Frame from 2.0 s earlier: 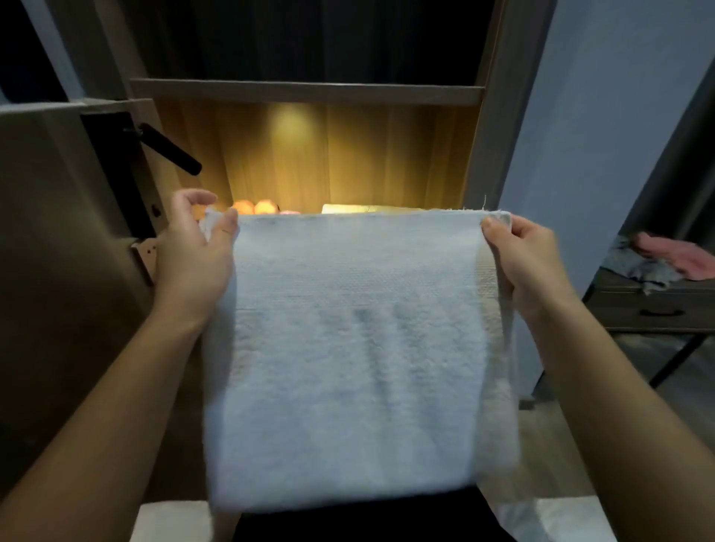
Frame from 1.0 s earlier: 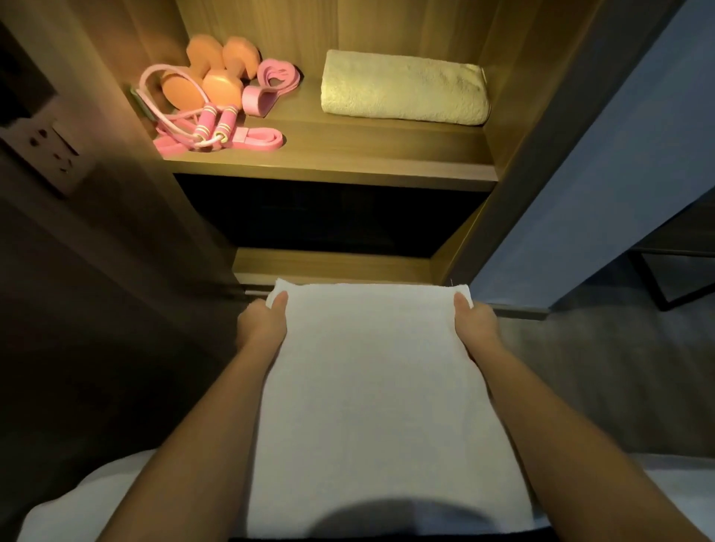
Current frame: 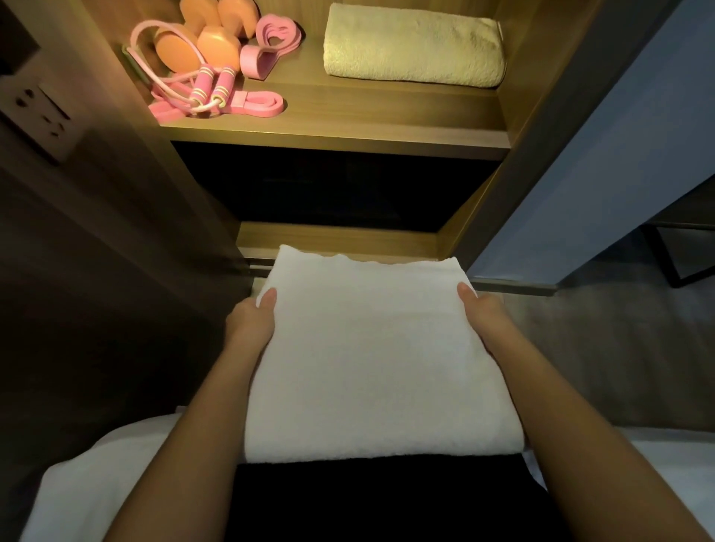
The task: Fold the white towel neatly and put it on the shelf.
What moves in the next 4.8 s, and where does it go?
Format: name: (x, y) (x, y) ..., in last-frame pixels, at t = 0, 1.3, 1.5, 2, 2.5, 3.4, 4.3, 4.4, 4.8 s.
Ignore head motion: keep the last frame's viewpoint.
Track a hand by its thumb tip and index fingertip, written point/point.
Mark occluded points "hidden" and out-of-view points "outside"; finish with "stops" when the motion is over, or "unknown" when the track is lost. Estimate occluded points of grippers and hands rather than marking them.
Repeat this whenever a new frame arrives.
white towel: (374, 360) (372, 338) (373, 349) (378, 353) (380, 350) (378, 353) (382, 351) (388, 352) (370, 352)
left hand: (268, 289)/(263, 307) (262, 320)/(251, 328) (260, 344)/(249, 354) (364, 344)/(359, 321) (364, 341)/(361, 315) (362, 340)/(358, 315) (374, 324)/(363, 286) (388, 321)/(382, 283) (341, 345)/(317, 307)
right hand: (463, 280)/(462, 301) (481, 316)/(478, 338) (480, 339)/(477, 363) (486, 358)/(497, 380) (481, 359)/(502, 374) (486, 363)/(462, 358) (479, 322)/(507, 291) (428, 324)/(450, 282) (421, 344)/(452, 309)

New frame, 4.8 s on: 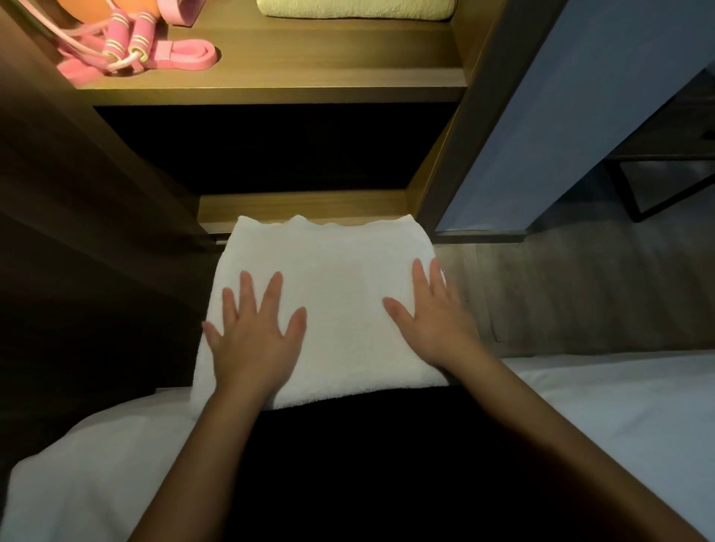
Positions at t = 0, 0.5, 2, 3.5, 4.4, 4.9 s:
white towel: (335, 311) (340, 324) (353, 343) (351, 349) (345, 341) (346, 344)
left hand: (304, 306)/(276, 272) (229, 308)/(232, 333) (251, 245)/(252, 253) (277, 220)/(259, 256) (301, 280)/(283, 250) (282, 303)/(256, 261)
right hand: (385, 298)/(416, 260) (438, 280)/(441, 302) (415, 238)/(420, 243) (368, 216)/(381, 238) (367, 276)/(377, 240) (393, 296)/(412, 255)

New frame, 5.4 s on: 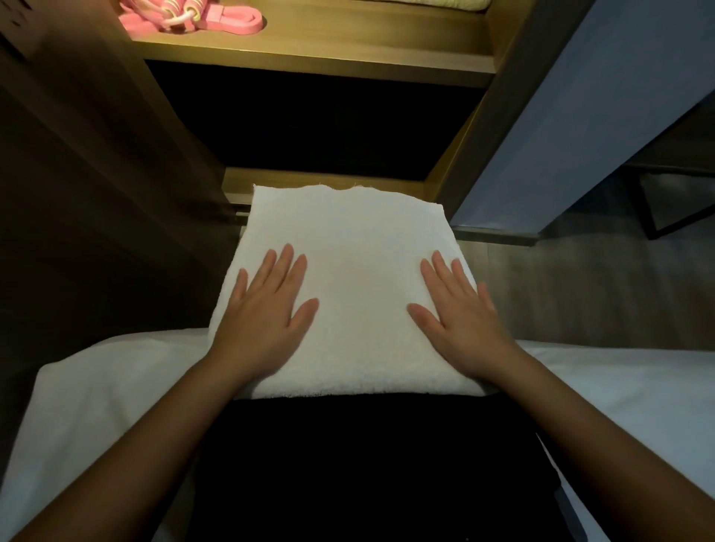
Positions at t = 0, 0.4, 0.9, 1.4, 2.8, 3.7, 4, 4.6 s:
white towel: (357, 293) (356, 305) (353, 304) (354, 293) (348, 242) (353, 243) (353, 240) (354, 236)
left hand: (315, 299)/(304, 252) (271, 343)/(264, 283) (292, 391)/(315, 323) (241, 339)/(259, 324) (235, 216)/(237, 231) (237, 199)/(241, 227) (247, 194)/(243, 180) (346, 228)/(353, 198)
right hand: (410, 304)/(424, 256) (449, 340)/(449, 283) (416, 392)/(391, 322) (461, 333)/(450, 319) (452, 217)/(447, 218) (459, 227)/(457, 241) (464, 233)/(472, 203) (373, 274)/(379, 213)

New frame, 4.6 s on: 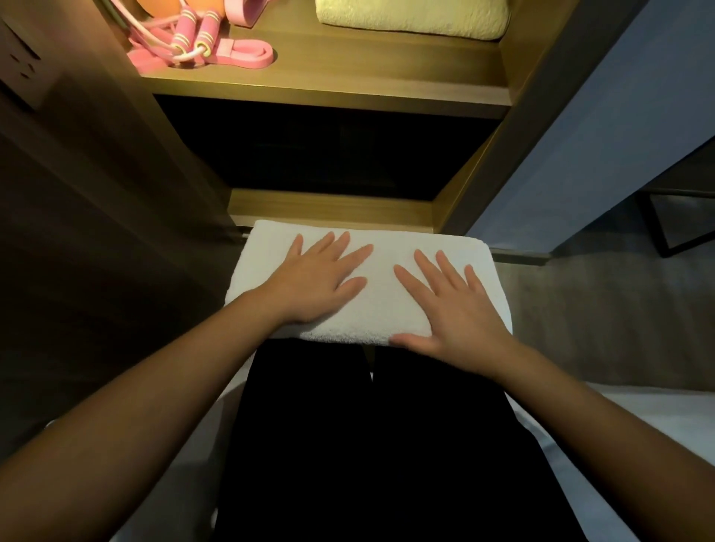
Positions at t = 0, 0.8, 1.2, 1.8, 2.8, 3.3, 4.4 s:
white towel: (371, 286) (364, 267) (354, 270) (361, 269) (359, 262) (366, 236) (361, 272)
left hand: (363, 277)/(369, 242) (348, 299)/(349, 269) (327, 311)/(329, 282) (312, 296)/(284, 273) (272, 306)/(268, 261) (272, 252)/(278, 218) (329, 242)/(326, 226)
right hand: (393, 330)/(398, 261) (394, 312)/(385, 266) (425, 306)/(419, 277) (430, 289)/(421, 266) (427, 271)/(414, 244) (460, 241)/(461, 221) (386, 252)/(385, 230)

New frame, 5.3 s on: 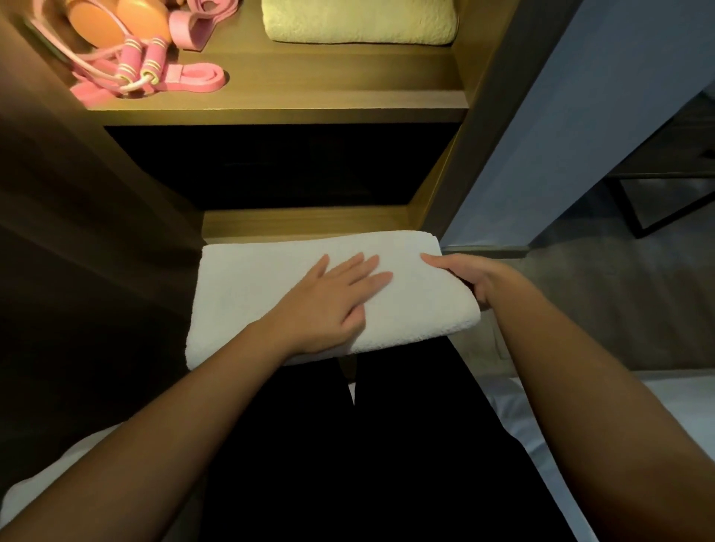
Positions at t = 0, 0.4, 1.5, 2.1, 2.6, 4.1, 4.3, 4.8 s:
left hand: (362, 299)/(388, 265) (392, 214)/(370, 233) (400, 284)/(392, 249) (238, 264)/(251, 293) (229, 281)/(231, 304) (301, 305)/(284, 264) (289, 302)/(262, 265) (282, 304)/(250, 270)
right hand: (418, 258)/(419, 278) (424, 255)/(438, 239) (427, 240)/(430, 252) (427, 240)/(434, 251) (431, 247)/(434, 266) (389, 291)/(408, 253) (399, 288)/(425, 260) (337, 272)/(350, 235)

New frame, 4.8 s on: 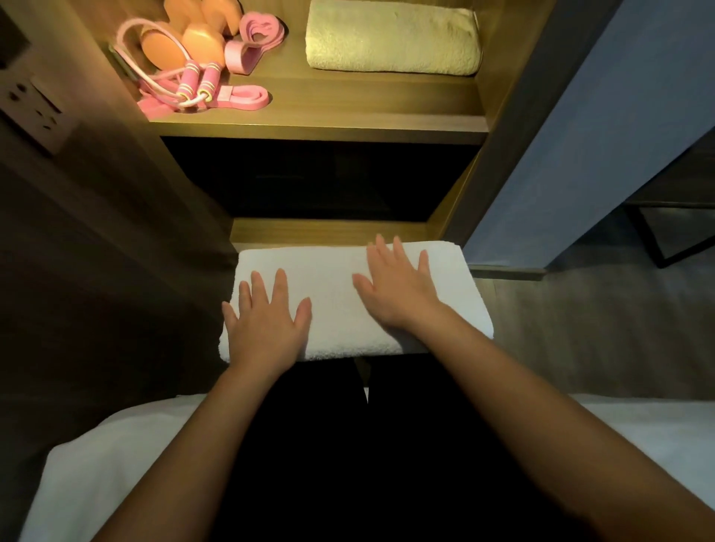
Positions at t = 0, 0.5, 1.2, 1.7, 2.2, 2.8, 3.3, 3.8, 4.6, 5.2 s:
white towel: (351, 300) (351, 298) (348, 302) (352, 294) (364, 175) (383, 98) (383, 80) (388, 77) (387, 77) (381, 83)
left hand: (308, 298)/(279, 267) (313, 281)/(289, 248) (267, 283)/(235, 301) (258, 285)/(264, 301) (264, 164)/(267, 173) (292, 74)/(280, 88) (357, 113)/(355, 66) (367, 121)/(369, 60) (346, 125)/(364, 76) (334, 117)/(348, 81)
right hand: (359, 273)/(372, 241) (394, 278)/(412, 252) (416, 280)/(449, 263) (446, 284)/(447, 305) (469, 164)/(469, 173) (471, 87)/(479, 99) (413, 132)/(418, 74) (424, 124)/(425, 67) (437, 130)/(421, 70) (446, 126)/(431, 85)

